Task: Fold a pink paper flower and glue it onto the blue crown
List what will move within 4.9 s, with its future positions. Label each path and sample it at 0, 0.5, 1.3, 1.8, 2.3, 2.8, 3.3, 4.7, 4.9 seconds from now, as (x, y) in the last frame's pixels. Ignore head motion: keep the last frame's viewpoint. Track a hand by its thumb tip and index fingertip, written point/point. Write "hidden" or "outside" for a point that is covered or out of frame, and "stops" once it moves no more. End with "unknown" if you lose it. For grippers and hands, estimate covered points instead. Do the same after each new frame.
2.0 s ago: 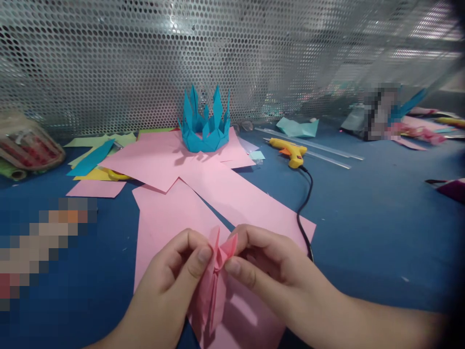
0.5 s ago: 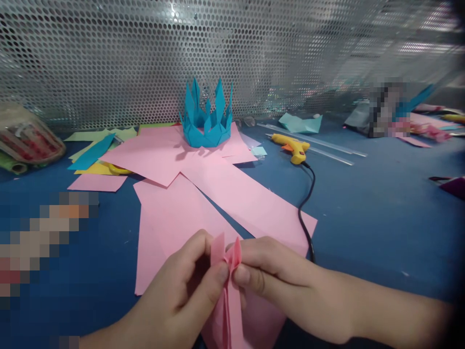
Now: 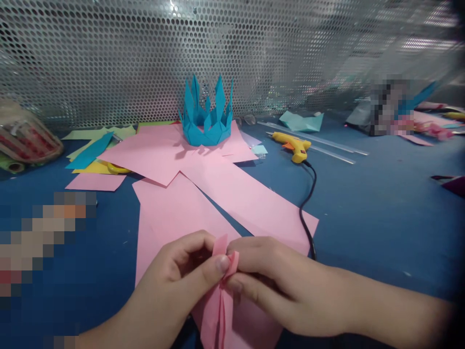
pink folded paper flower: (222, 288) (228, 286) (231, 290) (231, 286) (232, 290) (237, 288) (239, 295) (236, 268) (241, 277)
left hand: (242, 252)/(229, 274) (236, 259)/(220, 276) (240, 273)/(228, 281) (239, 271)/(222, 275) (240, 264)/(225, 276) (246, 293)/(231, 269) (249, 298)/(234, 269) (206, 260)/(214, 283) (208, 264)/(227, 285)
right hand: (221, 276)/(241, 307) (229, 272)/(253, 310) (231, 267)/(254, 290) (221, 268)/(257, 280) (213, 275)/(250, 283) (223, 256)/(252, 277) (219, 273)/(251, 285) (247, 272)/(227, 272) (260, 279)/(225, 271)

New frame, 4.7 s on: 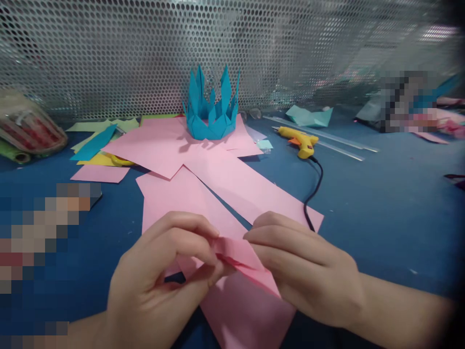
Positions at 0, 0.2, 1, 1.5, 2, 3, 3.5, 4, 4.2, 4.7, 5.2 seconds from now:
pink folded paper flower: (240, 259) (246, 267) (242, 264) (234, 250) (225, 240) (237, 255) (242, 258) (242, 265) (227, 232) (233, 220) (237, 241)
left hand: (210, 250)/(219, 272) (213, 254)/(232, 274) (206, 252)/(226, 252) (210, 249)/(220, 256) (231, 237)/(226, 255) (231, 228)/(222, 236) (232, 255)/(229, 215) (237, 248)/(239, 235) (220, 221)/(219, 215) (227, 242)/(224, 258) (238, 263)/(230, 271)
right hand: (252, 262)/(231, 262) (265, 269)/(229, 261) (258, 270)/(230, 267) (234, 261)/(229, 269) (229, 250)/(234, 267) (227, 228)/(237, 248) (219, 255)/(229, 247) (219, 259)/(231, 257) (223, 244)/(218, 230) (228, 228)/(234, 231) (234, 238)/(246, 220)

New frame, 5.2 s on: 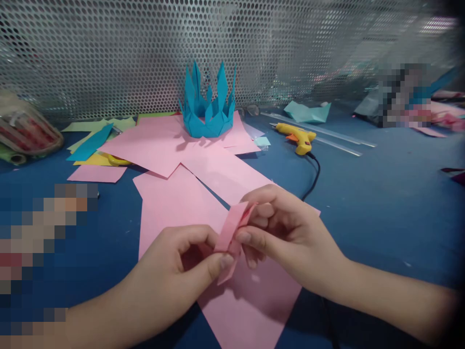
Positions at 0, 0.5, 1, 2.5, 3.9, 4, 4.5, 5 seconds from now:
pink folded paper flower: (232, 238) (232, 262) (234, 245) (229, 236) (226, 243) (227, 245) (231, 251) (232, 255)
left hand: (234, 260)/(226, 268) (228, 244)/(219, 239) (223, 245)/(219, 254) (208, 245)/(220, 242) (224, 246)/(229, 218) stops
right hand: (229, 235)/(240, 218) (224, 253)/(229, 237) (235, 235)/(228, 218) (242, 235)/(224, 236) (233, 242)/(232, 250) (235, 242)/(231, 248) (237, 243)/(229, 254) (239, 231)/(229, 248)

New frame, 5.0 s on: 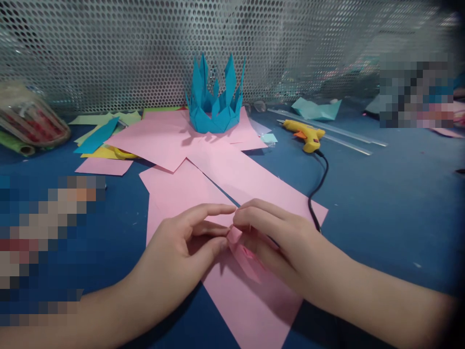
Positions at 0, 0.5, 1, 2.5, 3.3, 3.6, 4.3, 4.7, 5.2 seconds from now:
pink folded paper flower: (240, 248) (241, 240) (239, 237) (242, 226) (243, 230) (245, 229) (227, 210) (223, 227) (228, 238)
left hand: (229, 236)/(239, 212) (230, 233)/(241, 217) (230, 230)/(244, 214) (233, 232)/(249, 216) (236, 240)/(250, 227) (241, 235)/(250, 227) (234, 216)/(225, 209) (227, 210)/(229, 213) (232, 229)/(236, 212)
right hand: (247, 224)/(236, 241) (245, 219)/(240, 232) (247, 227)/(236, 231) (254, 226)/(245, 241) (276, 249)/(238, 248) (272, 247)/(240, 249) (243, 235)/(222, 229) (243, 225)/(243, 222) (228, 232)/(232, 237)

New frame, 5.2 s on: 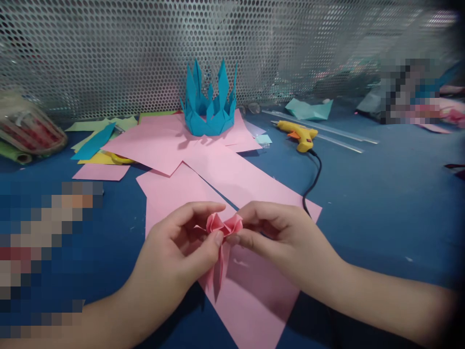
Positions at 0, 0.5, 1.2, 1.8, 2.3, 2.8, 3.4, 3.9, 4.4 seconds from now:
pink folded paper flower: (222, 239) (221, 250) (227, 234) (235, 226) (241, 229) (227, 208) (217, 234) (220, 240) (227, 250)
left hand: (226, 230)/(229, 214) (219, 240)/(228, 225) (228, 228)/(235, 223) (224, 236)/(244, 224) (228, 239)/(256, 233) (227, 223)/(226, 221) (220, 223)/(220, 236) (225, 228)/(219, 242) (228, 239)/(225, 252)
right hand: (223, 234)/(226, 238) (222, 243)/(219, 245) (231, 221)/(239, 204) (248, 225)/(241, 228) (262, 244)/(249, 257) (242, 235)/(224, 220) (229, 227)/(227, 228) (226, 237)/(225, 248) (234, 246)/(238, 267)

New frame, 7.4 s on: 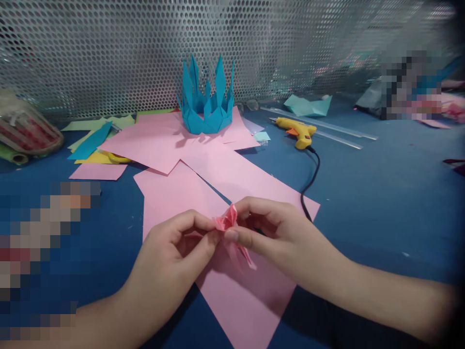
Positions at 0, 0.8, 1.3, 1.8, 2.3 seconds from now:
pink folded paper flower: (231, 232) (222, 238) (224, 234) (219, 239) (220, 232)
left hand: (221, 228)/(225, 242) (218, 218)/(214, 236) (225, 227)/(218, 233) (216, 224)/(219, 247) (208, 229)/(212, 228)
right hand: (215, 234)/(225, 226) (220, 239)/(226, 236) (224, 226)/(227, 236) (222, 232)/(224, 243) (224, 238)/(226, 228)

